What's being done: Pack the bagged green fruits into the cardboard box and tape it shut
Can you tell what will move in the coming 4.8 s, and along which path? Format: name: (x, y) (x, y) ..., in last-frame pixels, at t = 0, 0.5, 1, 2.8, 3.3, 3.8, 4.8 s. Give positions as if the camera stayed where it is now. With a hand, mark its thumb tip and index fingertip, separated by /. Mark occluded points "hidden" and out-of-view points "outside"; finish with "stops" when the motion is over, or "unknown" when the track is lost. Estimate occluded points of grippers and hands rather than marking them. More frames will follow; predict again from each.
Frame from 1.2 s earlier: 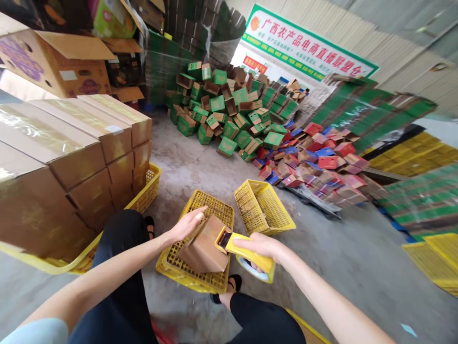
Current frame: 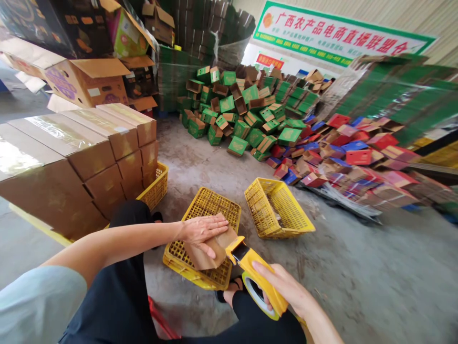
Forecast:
small brown cardboard box: (212, 247) (212, 246) (217, 246) (209, 244) (203, 255) (207, 257) (209, 259)
yellow tape dispenser: (256, 278) (250, 282) (247, 285) (241, 280) (207, 243) (210, 244) (216, 251)
left hand: (210, 260)/(227, 228) (203, 261)/(226, 237) (212, 278)/(236, 249) (209, 209)/(209, 224) (186, 207)/(192, 214) (192, 241)/(196, 221) (196, 252)/(197, 224)
right hand: (250, 259)/(255, 282) (246, 265)/(247, 285) (250, 272)/(247, 289) (240, 271)/(240, 286) (201, 231)/(205, 243) (204, 231)/(208, 245) (211, 241)/(215, 254)

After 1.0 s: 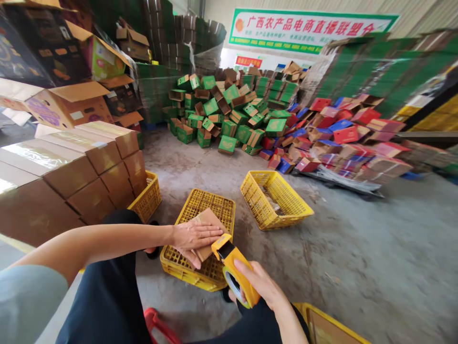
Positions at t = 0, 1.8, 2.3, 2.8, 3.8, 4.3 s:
small brown cardboard box: (203, 239) (198, 239) (194, 251) (198, 253) stops
yellow tape dispenser: (235, 271) (228, 267) (197, 239) (200, 239) (207, 245) (207, 247)
left hand: (200, 270)/(222, 239) (193, 204)/(197, 221) (172, 207)/(182, 214) (182, 239)/(186, 220) (187, 250)/(188, 223) (185, 263)/(193, 229)
right hand: (234, 257)/(236, 276) (225, 258)/(229, 274) (190, 228)/(195, 239) (193, 228)/(198, 241) (201, 237)/(207, 249) (201, 238)/(205, 250)

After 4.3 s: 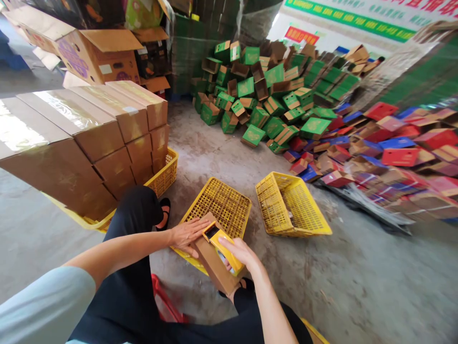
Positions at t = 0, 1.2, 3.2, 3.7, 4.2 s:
small brown cardboard box: (216, 254) (222, 258) (217, 245) stops
yellow tape dispenser: (224, 249) (233, 263) (237, 268) (240, 273) (243, 279)
left hand: (198, 257)/(212, 226) (205, 266)/(220, 237) (204, 261)/(222, 235) (205, 262)/(222, 236) (211, 268)/(228, 247)
right hand: (220, 238)/(222, 250) (229, 246)/(232, 265) (237, 253)/(235, 269) unknown

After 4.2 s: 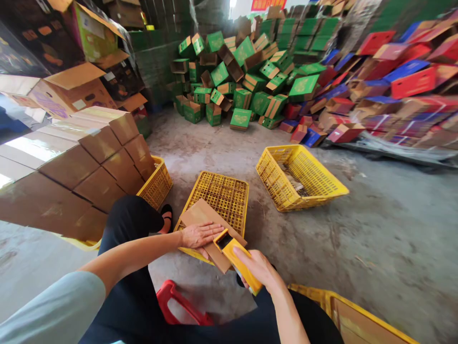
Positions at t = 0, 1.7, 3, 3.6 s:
small brown cardboard box: (213, 235) (210, 226) stops
yellow tape dispenser: (238, 260) (240, 267) (249, 281) (255, 291)
left hand: (209, 258)/(223, 233) (212, 267)/(228, 237) (214, 272)/(230, 246) (215, 278)/(234, 252)
right hand: (233, 245)/(237, 264) (236, 253)/(239, 271) (246, 271)/(250, 288) (251, 279)/(255, 293)

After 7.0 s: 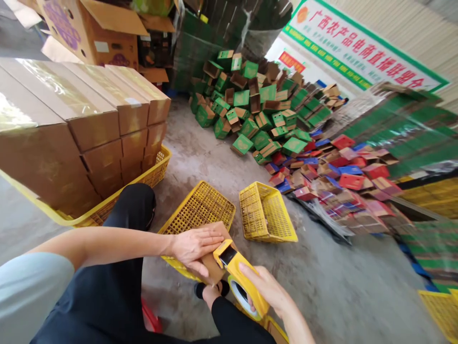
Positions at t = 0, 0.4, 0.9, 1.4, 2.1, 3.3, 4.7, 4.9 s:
small brown cardboard box: (211, 254) (209, 256) (213, 258) (214, 260) (216, 260) (217, 258) (205, 242) (198, 233)
yellow tape dispenser: (241, 279) (239, 284) (243, 300) (240, 302) (244, 315) (248, 327) (225, 288) (215, 267)
left hand: (207, 276)/(225, 244) (204, 267)/(223, 246) (203, 271)/(224, 249) (208, 288)/(233, 260) (206, 286)/(232, 261) (209, 289)/(230, 273) (219, 215)/(216, 208) (208, 201)/(200, 207)
right hand: (237, 261)/(240, 283) (239, 267)/(237, 288) (245, 284)/(238, 302) (239, 285)/(236, 295) (244, 298)/(238, 311) (250, 315)/(239, 324) (229, 271)/(222, 287) (219, 256)/(213, 270)

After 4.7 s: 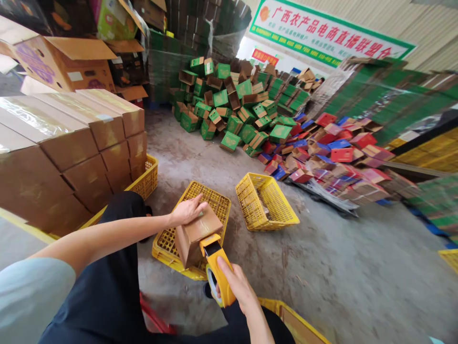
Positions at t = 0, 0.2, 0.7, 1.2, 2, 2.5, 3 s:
small brown cardboard box: (196, 234) (189, 227) (192, 242) stops
yellow tape dispenser: (218, 270) (205, 253) (208, 268) (190, 240) (193, 236) (195, 236) hidden
left hand: (205, 205)/(203, 200) (193, 195)/(188, 203) (184, 202)/(183, 219) unknown
right hand: (218, 253)/(215, 272) (206, 242)/(205, 257) (204, 255)/(209, 271) (185, 226)/(189, 239) (188, 224)/(189, 235) (190, 225)/(195, 238) unknown

